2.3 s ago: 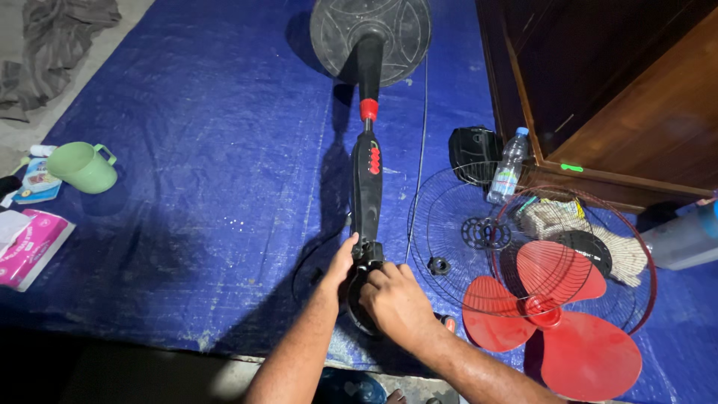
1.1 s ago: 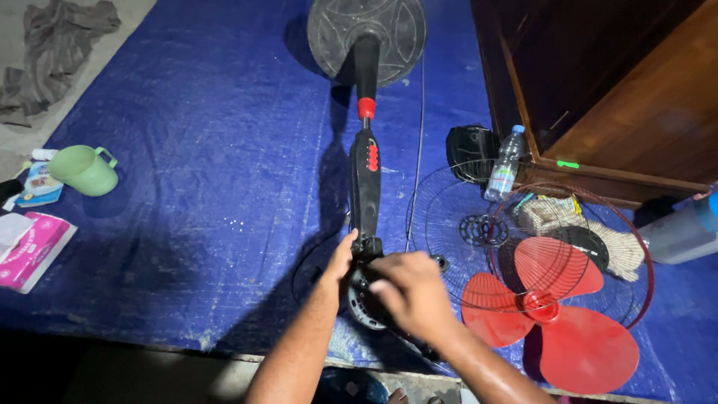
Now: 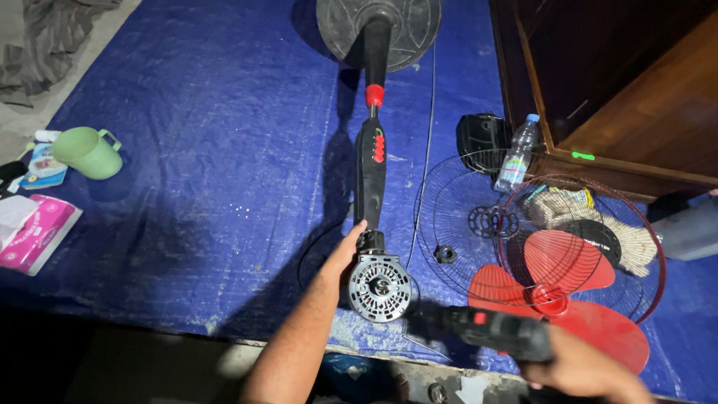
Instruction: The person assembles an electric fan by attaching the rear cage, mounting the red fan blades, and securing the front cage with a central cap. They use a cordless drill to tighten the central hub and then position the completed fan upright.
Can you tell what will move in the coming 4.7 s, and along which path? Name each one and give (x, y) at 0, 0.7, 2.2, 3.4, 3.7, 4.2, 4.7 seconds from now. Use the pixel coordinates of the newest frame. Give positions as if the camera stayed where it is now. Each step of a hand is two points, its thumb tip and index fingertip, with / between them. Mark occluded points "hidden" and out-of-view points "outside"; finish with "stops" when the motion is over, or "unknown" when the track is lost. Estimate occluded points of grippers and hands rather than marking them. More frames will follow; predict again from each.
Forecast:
black cordless drill: (505, 334) (433, 266) (415, 268) (428, 284) (427, 284) (446, 278) (462, 276)
left hand: (365, 223)/(374, 242) (373, 221)/(391, 238) (371, 219)/(387, 236) (372, 212)/(377, 232) (371, 213)/(378, 233) (374, 210)/(381, 230) (379, 217)/(383, 227)
right hand: (525, 377)/(506, 356) (448, 290)/(444, 277) (438, 292)/(437, 278) (445, 306)/(451, 294) (444, 305)/(452, 294) (453, 306)/(451, 292) (469, 300)/(457, 285)

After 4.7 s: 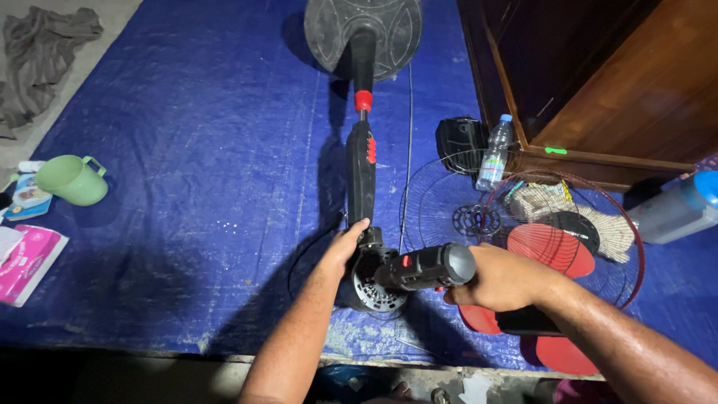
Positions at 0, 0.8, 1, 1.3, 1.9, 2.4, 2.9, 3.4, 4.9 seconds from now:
black cordless drill: (443, 269) (431, 267) (433, 266) (433, 267) (437, 266) (425, 277) (421, 277) (472, 272) (419, 288)
black pedestal fan body: (361, 162) (360, 161) (362, 161) (361, 161) (362, 162) (363, 163) (362, 162) (352, 160) (347, 176)
left hand: (366, 221)/(372, 231) (365, 219)/(371, 232) (366, 219)/(373, 232) (366, 218)/(373, 230) (366, 217)/(373, 231) (365, 218)/(371, 233) (364, 217)/(370, 233) (353, 215)/(361, 226) (349, 239)/(349, 244)
right hand: (454, 294)/(442, 281) (444, 294)/(437, 286) (445, 295)/(434, 283) (449, 293)/(439, 288) (447, 293)/(437, 282) (443, 300)/(448, 290) (436, 307)/(442, 295) (476, 312)/(461, 287) (415, 338)/(415, 296)

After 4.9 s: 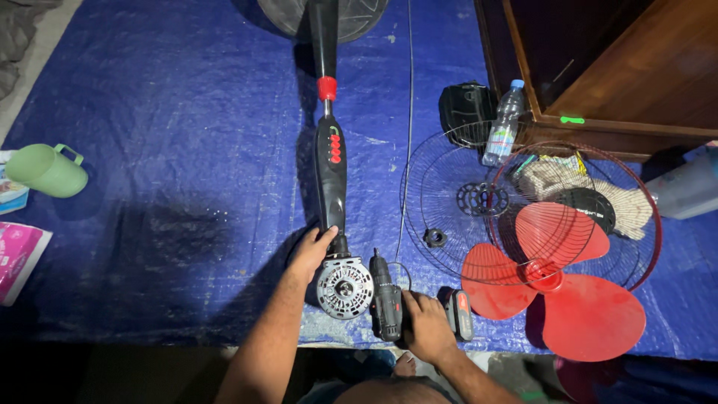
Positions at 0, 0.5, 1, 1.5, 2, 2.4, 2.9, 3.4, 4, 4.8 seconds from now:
black cordless drill: (402, 310) (431, 369) stops
black pedestal fan body: (331, 158) (317, 161) (325, 158) (336, 143) (333, 148) (336, 148) (339, 148) (340, 145) (341, 146) (335, 150)
black wire rear fan cage: (482, 200) (482, 200) (482, 200) (482, 200) (482, 200) (482, 200) (482, 200) (475, 202) (469, 194) (364, 258)
left hand: (336, 229)/(337, 232) (317, 272)/(306, 246) (351, 289)/(351, 270) (366, 262)/(366, 246) (365, 271)/(358, 250) (362, 271)/(352, 256) (365, 281)/(347, 240) (364, 288)/(346, 238) (362, 288)/(345, 240) (362, 292)/(336, 240)
right hand: (408, 331)/(407, 287) (359, 329)/(363, 273) (350, 321)/(351, 271) (366, 294)/(367, 248) (413, 286)/(420, 252) (434, 287)/(438, 266) (423, 249)/(413, 230) (434, 257)/(435, 238) (441, 267)/(429, 254) (404, 378)/(401, 370)

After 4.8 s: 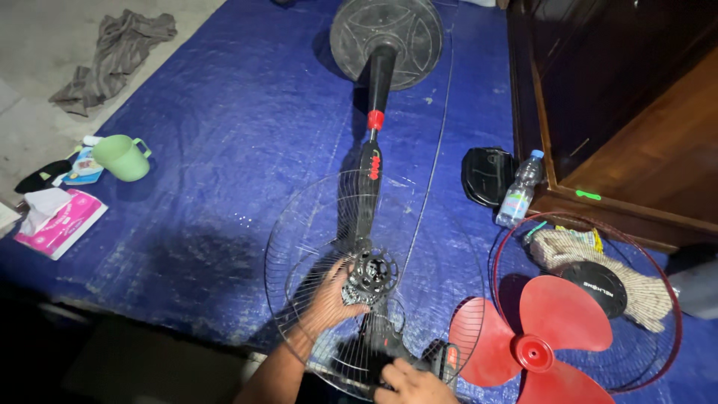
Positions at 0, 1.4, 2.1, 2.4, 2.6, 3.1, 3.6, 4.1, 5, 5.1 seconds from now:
black wire rear fan cage: (374, 273) (360, 284) (356, 284) (363, 285) (367, 285) (359, 285) (362, 285) (364, 282) stops
black plastic locking nut: hidden (386, 309) (371, 283) (474, 260) (461, 283) (461, 310) (456, 351) (445, 370) (431, 388) (429, 388)
left hand: (367, 312)/(353, 258) (355, 316)/(336, 266) (350, 318)/(334, 268) (349, 319)/(331, 271) (349, 326)/(343, 279) (347, 314)/(331, 276) (356, 314)/(341, 275) stops
right hand: (390, 402)/(389, 394) (376, 319)/(383, 288) (360, 294)/(366, 273) (453, 256)/(469, 245) (454, 279)/(447, 272) (456, 305)/(449, 296) (449, 347)/(448, 333) (437, 366)/(441, 351) (420, 381)/(432, 373) (418, 378)/(429, 371)

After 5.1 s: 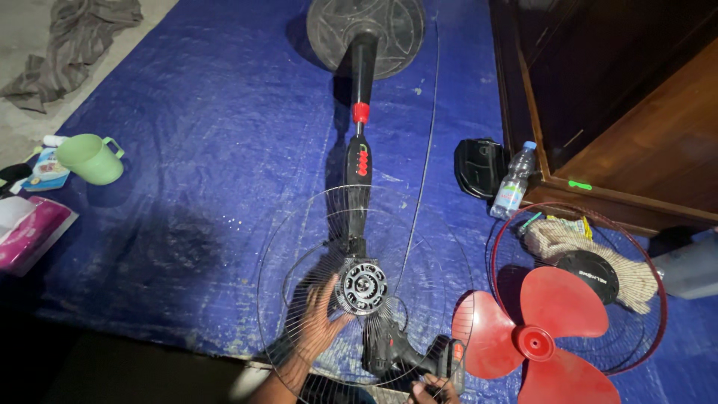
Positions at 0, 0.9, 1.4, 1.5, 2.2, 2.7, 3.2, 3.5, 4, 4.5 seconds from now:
black plastic locking nut: (431, 392) (424, 393) (422, 388) (422, 392) (423, 394) outside (447, 342) (389, 299) (381, 295) (384, 293)
right hand: (416, 378)/(426, 370) (411, 384)/(426, 374) (409, 390)/(420, 380) (409, 390)/(420, 381) (411, 382)/(414, 375) (439, 384)/(431, 386) (426, 346)/(441, 326) (375, 319)/(390, 268) (363, 313)/(388, 269) (365, 313)/(390, 275)

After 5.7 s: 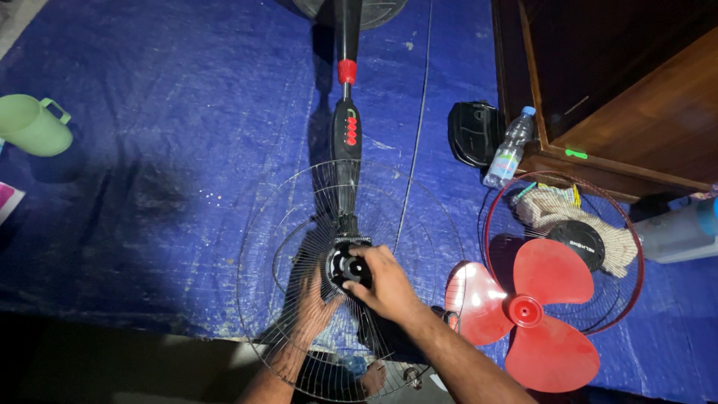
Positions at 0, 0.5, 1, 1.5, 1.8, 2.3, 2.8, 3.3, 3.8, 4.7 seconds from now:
right hand: (348, 286)/(355, 253) (346, 287)/(354, 254) (342, 289)/(359, 251) (348, 294)/(376, 280) (350, 292)/(378, 284) (347, 293)/(367, 253) (349, 287)/(358, 247) (345, 288)/(367, 263) (344, 282)/(361, 258) (354, 283)/(355, 253)

